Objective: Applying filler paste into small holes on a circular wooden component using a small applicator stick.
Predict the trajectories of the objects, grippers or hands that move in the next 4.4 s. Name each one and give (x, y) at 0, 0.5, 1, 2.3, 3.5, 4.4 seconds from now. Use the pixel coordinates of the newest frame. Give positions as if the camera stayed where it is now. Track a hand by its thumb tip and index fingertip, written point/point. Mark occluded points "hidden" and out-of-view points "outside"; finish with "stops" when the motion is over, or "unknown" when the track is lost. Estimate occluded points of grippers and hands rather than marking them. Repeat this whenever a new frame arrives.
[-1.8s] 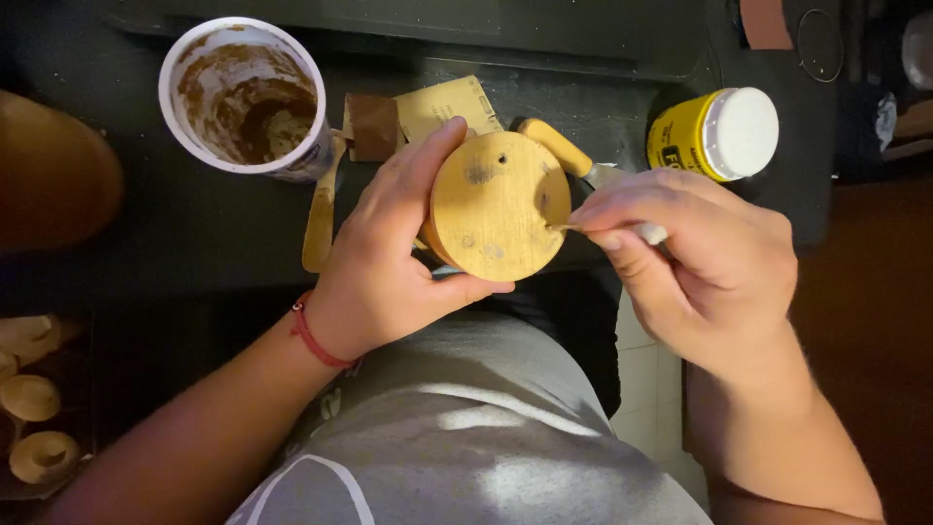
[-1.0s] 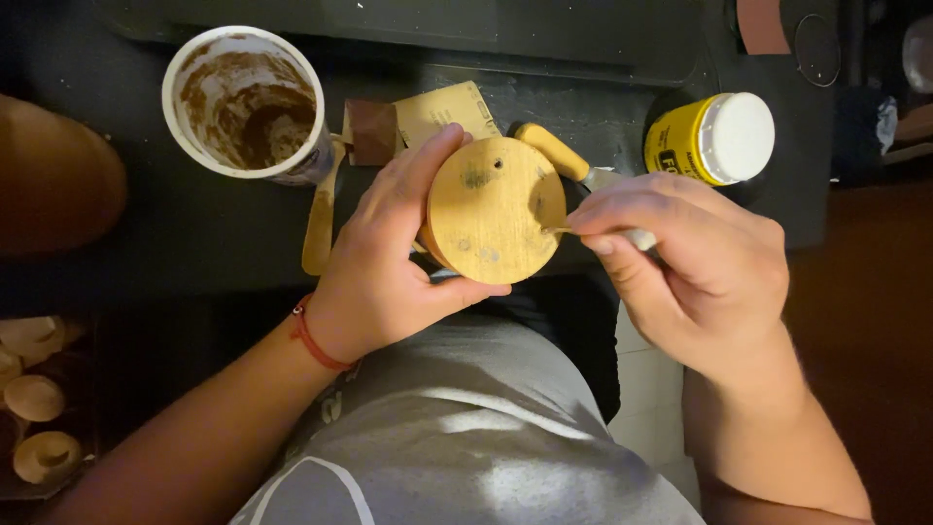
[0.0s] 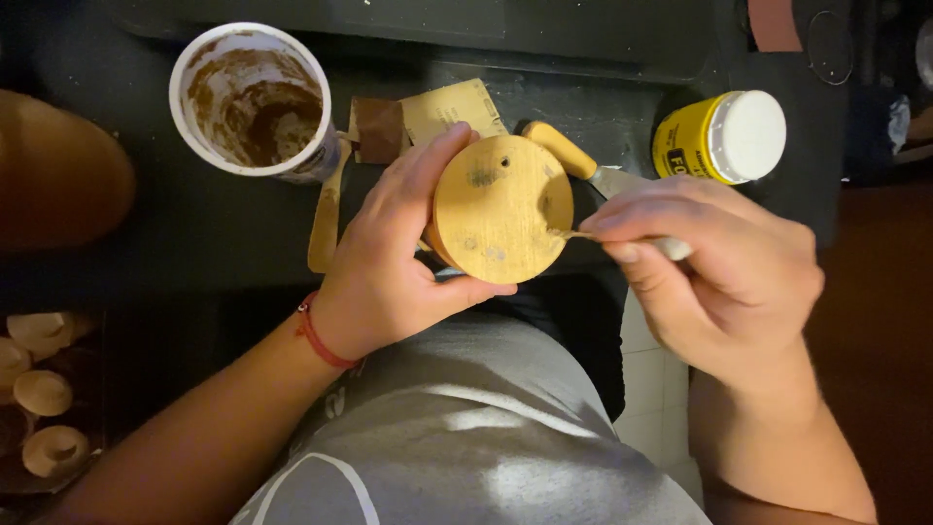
thin cotton swab stick: (609, 241) (632, 226) (594, 235) (616, 217) (570, 227) (570, 227)
white plastic cup of brown filler: (252, 102) (252, 102) (252, 102) (252, 102) (218, 339) outside
flat wooden spatula: (328, 210) (328, 210) (328, 210) (328, 210) (328, 210) (479, 384)
left hand: (512, 289)/(462, 136) (510, 286)/(461, 137) (511, 287)/(465, 137) (515, 285)/(462, 138) (306, 291)/(149, 271) outside/(140, 518)
right hand: (610, 230)/(602, 233) (640, 218)/(640, 217) (591, 236)/(601, 239) (634, 225)/(616, 248) (469, 367)/(459, 347) (561, 452)/(527, 459)

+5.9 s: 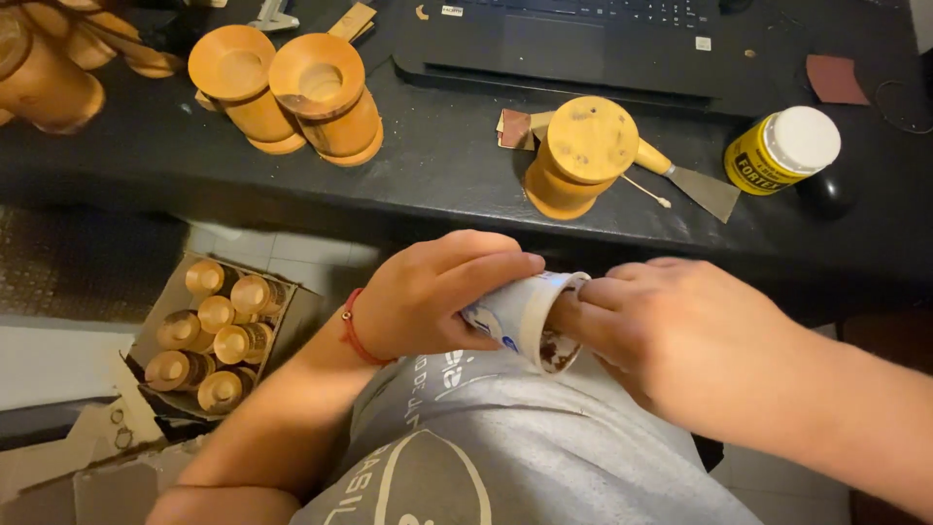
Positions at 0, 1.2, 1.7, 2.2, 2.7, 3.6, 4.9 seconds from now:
white plastic cup of brown filler: (531, 318) (581, 330) (564, 283) (516, 235) (487, 100) (469, 56) (469, 56)
flat wooden spatula: hidden hidden (593, 326) (600, 269) (646, 146) (634, 168) (637, 156)
round wooden piece with holes: (583, 153) (583, 153) (583, 153) (583, 153) (583, 153) (583, 153) (594, 126)
left hand: (522, 335)/(534, 260) (548, 313)/(555, 310) (541, 262)/(505, 263) (506, 231)/(472, 189) (499, 146)/(454, 83) (479, 137)/(428, 73) (603, 205)/(586, 105)
right hand: (589, 340)/(559, 325) (583, 373)/(618, 414) (611, 339)/(560, 314) (653, 313)/(611, 284) (684, 188)/(672, 158) (675, 199)/(658, 181) (697, 198)/(679, 161)

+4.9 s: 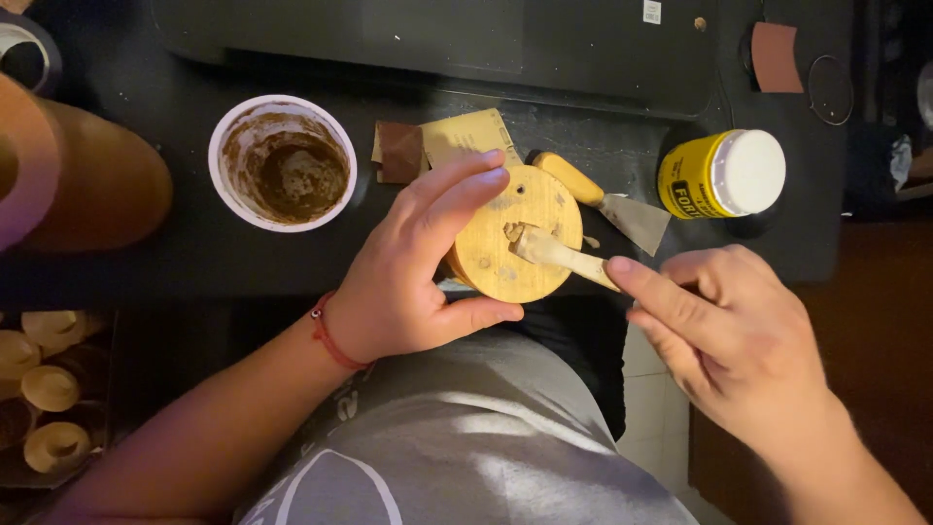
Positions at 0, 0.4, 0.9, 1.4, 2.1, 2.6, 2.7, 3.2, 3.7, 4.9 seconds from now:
flat wooden spatula: (571, 260) (599, 229) (665, 245) (449, 393) (353, 218) (367, 206) (370, 193) (360, 237) stops
small folded brown sandpaper: (398, 152) (398, 152) (398, 152) (398, 152) (398, 152) (412, 155) (408, 144) stops
left hand: (525, 315)/(500, 182) (524, 312)/(501, 185) (507, 317)/(468, 214) (461, 408)/(467, 376) (353, 241)/(319, 265) (344, 230)/(341, 200) (345, 220)/(346, 192) (443, 296)/(451, 286) (548, 244)/(558, 251) (481, 196)/(486, 218)
right hand: (642, 310)/(624, 264) (656, 244)/(638, 222) (726, 284)/(694, 243) (514, 428)/(514, 351) (561, 236)/(551, 232) (560, 255)/(551, 238) (559, 255)/(554, 243) (575, 243)/(569, 237) (568, 258)/(567, 253) (526, 188)/(532, 190)

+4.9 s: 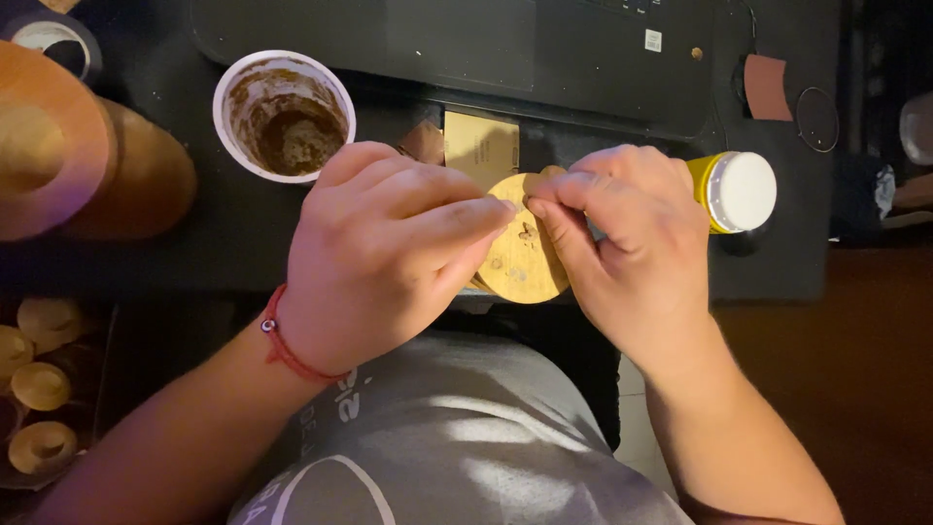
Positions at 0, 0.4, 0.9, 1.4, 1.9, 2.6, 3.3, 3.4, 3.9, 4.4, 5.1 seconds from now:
thin cotton swab stick: hidden hidden hidden hidden hidden hidden hidden hidden (587, 248) (614, 268) (614, 220)
left hand: (495, 199)/(500, 218) (491, 200)/(500, 226) (494, 201)/(499, 220) (494, 201)/(496, 222) (483, 195)/(492, 222) (480, 198)/(495, 220) (489, 238)/(505, 206) (494, 240)/(503, 202) (418, 286)/(417, 294) (467, 360)/(480, 356) (527, 319)/(501, 165)
right hand: (536, 194)/(541, 197) (548, 213)/(533, 192) (561, 242)/(534, 205) (570, 255)/(550, 225) (560, 240)/(536, 197) (582, 248)/(558, 215) (575, 254)/(581, 242) (574, 248)/(580, 229) (600, 249)/(601, 242) (665, 325)/(653, 325) (620, 254)/(613, 242)

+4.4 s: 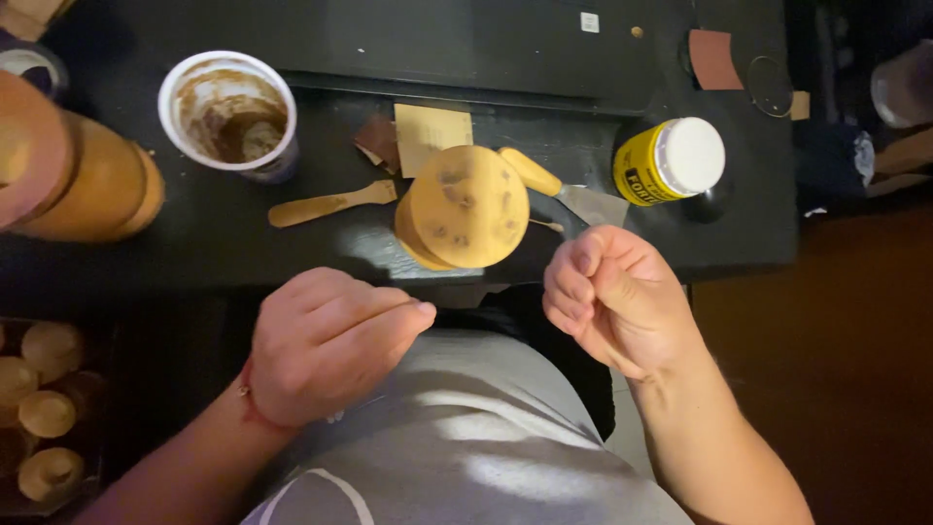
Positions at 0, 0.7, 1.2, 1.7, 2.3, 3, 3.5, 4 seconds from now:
thin cotton swab stick: (547, 225) (544, 180) (542, 150) (537, 147) (519, 143) (514, 137) (506, 143) (510, 148)
left hand: (412, 320)/(425, 316) (482, 289)/(440, 143) (479, 277)/(447, 150) (478, 268)/(446, 151) stops
right hand: (596, 271)/(589, 275) (575, 226)/(568, 215) (558, 154)/(552, 149) (544, 139)/(538, 143) (527, 137)/(519, 143) (522, 125)/(512, 144) (510, 133)/(500, 148) (512, 139)/(506, 148)

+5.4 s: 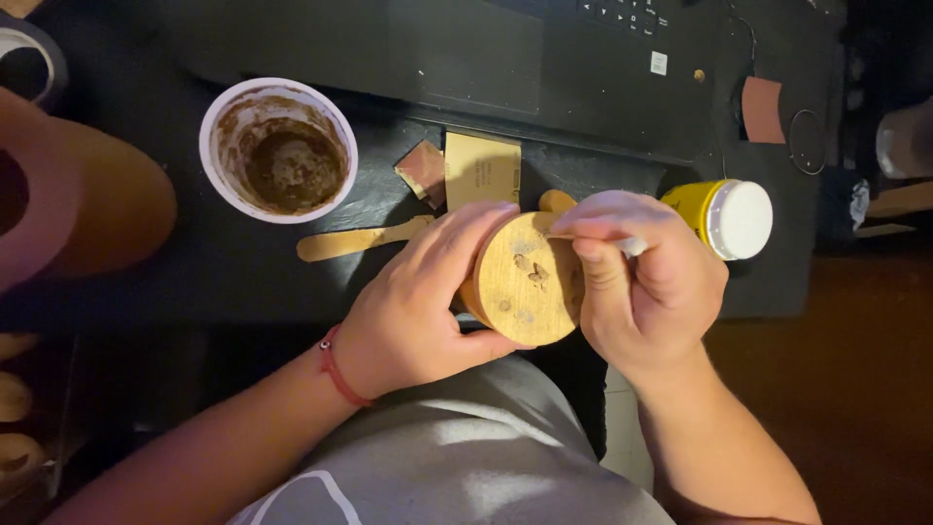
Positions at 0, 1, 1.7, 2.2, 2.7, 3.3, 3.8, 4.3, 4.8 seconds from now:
thin cotton swab stick: (590, 241) (607, 233) (609, 234) (608, 231) (607, 233) (602, 236) (608, 243) (590, 242) (596, 236)
right hand: (592, 236)/(581, 234) (616, 225)/(616, 230) (622, 222)/(618, 230) (623, 223)/(618, 229) (622, 222)/(614, 228) (611, 228)/(604, 228) (621, 238)/(613, 237) (588, 238)/(578, 232) (605, 230)/(598, 230)

